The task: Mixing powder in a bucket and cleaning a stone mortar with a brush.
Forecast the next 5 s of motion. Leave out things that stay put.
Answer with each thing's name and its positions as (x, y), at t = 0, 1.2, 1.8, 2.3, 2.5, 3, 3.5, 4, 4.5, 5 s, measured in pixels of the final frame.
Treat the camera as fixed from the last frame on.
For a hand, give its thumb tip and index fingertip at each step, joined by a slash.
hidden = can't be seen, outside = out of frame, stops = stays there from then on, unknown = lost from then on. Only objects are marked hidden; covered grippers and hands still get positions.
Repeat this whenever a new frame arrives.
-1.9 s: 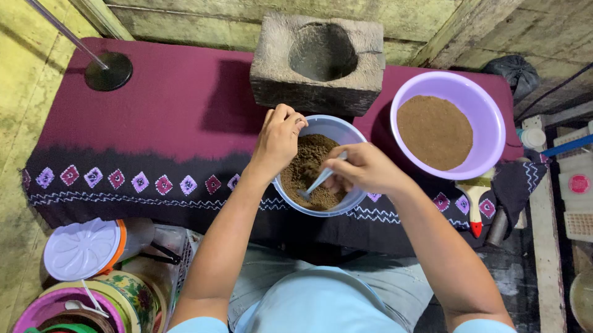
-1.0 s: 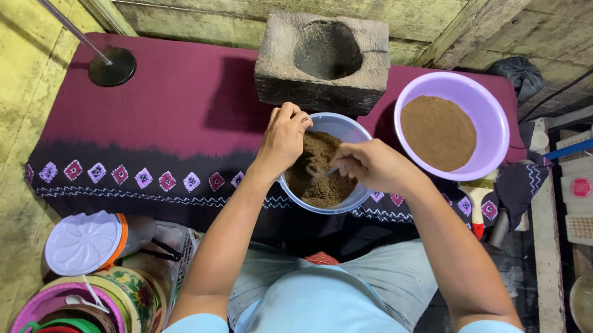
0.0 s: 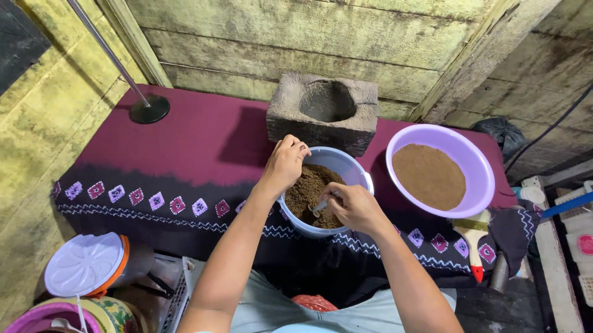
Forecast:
long metal spoon: (322, 204) hidden (339, 183) (340, 189) (340, 188) (326, 170) (330, 183) (334, 196) (326, 183) (307, 192)
left hand: (306, 150)/(307, 156) (306, 149)/(307, 156) (318, 163)/(316, 164) (318, 162)/(325, 170) (319, 173)/(315, 176) (306, 164)/(303, 164) stops
right hand: (326, 198)/(322, 201) (333, 178)/(329, 177) (344, 189)/(346, 188) (348, 187)/(346, 188) (345, 189)/(347, 190) (333, 182)/(331, 182) (340, 176)/(348, 181) (332, 183)/(339, 193) (322, 179)/(322, 179) (306, 188)/(303, 191)

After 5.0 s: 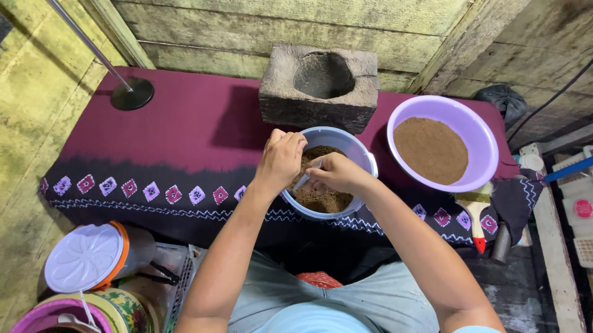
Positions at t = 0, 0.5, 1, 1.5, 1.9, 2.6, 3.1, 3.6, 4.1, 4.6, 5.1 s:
long metal spoon: (307, 177) (342, 143) hidden hidden hidden hidden (316, 170) (320, 158) (323, 164) (327, 172) (331, 180)
right hand: (306, 172)/(303, 175) (341, 143)/(333, 139) (333, 162)/(333, 163) (335, 181)/(332, 180) (343, 179)/(346, 178) (324, 151)/(329, 155) (336, 176)/(330, 169) (330, 166)/(329, 167) (323, 154)/(326, 159) (333, 177)/(339, 174) (349, 168)/(339, 167)

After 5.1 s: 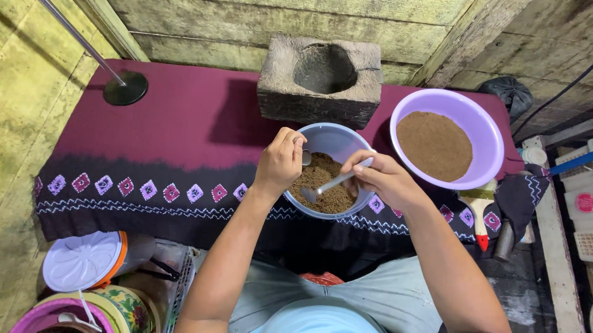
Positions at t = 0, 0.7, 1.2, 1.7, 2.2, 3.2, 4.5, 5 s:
long metal spoon: (335, 181) (332, 169) (334, 174) hidden hidden (352, 191) stops
small metal spoon: (305, 157) (304, 159) (304, 160) (304, 161) (313, 156) (333, 145) hidden hidden
left hand: (300, 139)/(303, 144) (299, 140)/(302, 145) (300, 141)/(302, 145) (301, 141)/(303, 146) (301, 140)/(305, 143) (336, 143)/(340, 141) (312, 157)/(307, 159) (334, 168)/(340, 171)
right hand: (353, 168)/(342, 167) (336, 162)/(336, 163) (339, 170)/(342, 169) (346, 169)/(350, 167) (321, 177)/(322, 180) (365, 185)/(359, 182) stops

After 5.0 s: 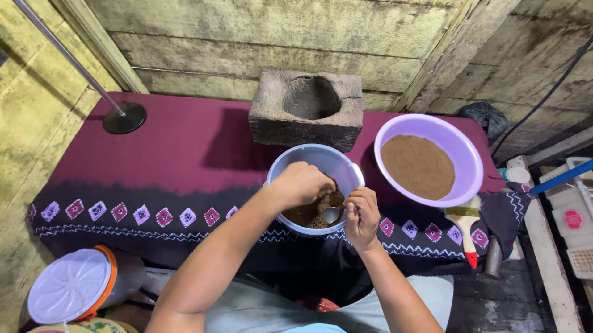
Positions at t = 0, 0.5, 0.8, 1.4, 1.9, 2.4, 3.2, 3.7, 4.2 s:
small metal spoon: hidden hidden hidden (301, 205) (307, 164) (296, 179) hidden hidden hidden
left hand: (321, 188)/(328, 191) (296, 178)/(293, 180) (290, 181)/(287, 184) (303, 187)/(303, 194) (310, 163)/(312, 162) (298, 170)/(292, 172) (322, 176)/(321, 174) (297, 159)/(294, 160) (294, 157)/(292, 162)
right hand: (351, 202)/(343, 203) (351, 204)/(343, 204) (351, 204)/(343, 203) (351, 204)/(342, 204) (351, 203)/(343, 204) (351, 205)/(342, 205) (350, 204)/(342, 204) (346, 202)/(340, 202) (323, 174)/(317, 170)

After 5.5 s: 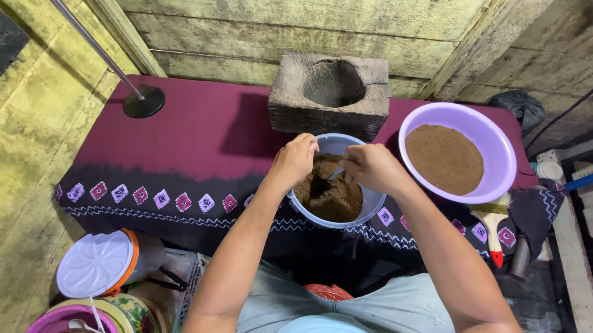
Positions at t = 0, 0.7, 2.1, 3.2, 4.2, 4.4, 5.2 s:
long metal spoon: (337, 172) (348, 169) (337, 159) (335, 177) (346, 169) (349, 167) hidden
right hand: (343, 165)/(345, 174) (348, 162)/(344, 170) (349, 168)/(340, 157) (340, 176)/(339, 171) (345, 189)/(354, 189) (350, 163)/(351, 161) (346, 183)/(351, 177)

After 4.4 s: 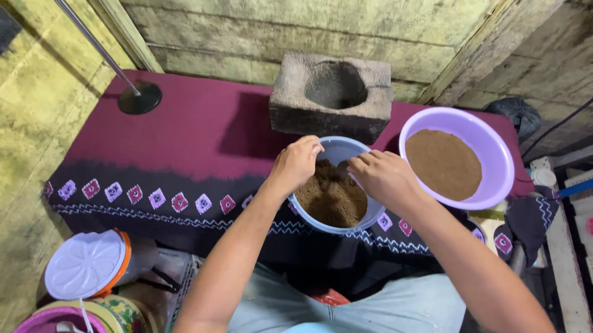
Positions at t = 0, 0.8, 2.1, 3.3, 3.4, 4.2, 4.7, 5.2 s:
long metal spoon: (350, 173) hidden hidden (341, 181) (338, 170) (329, 186) (333, 191) (336, 195)
left hand: (319, 147)/(321, 150) (312, 147)/(310, 155) stops
right hand: (352, 169)/(353, 167) (346, 189)/(352, 183) (323, 173)/(320, 171) (357, 179)/(368, 187) (355, 172)/(365, 174) (352, 186)/(356, 185) (350, 178)/(355, 188) (345, 189)/(348, 190)

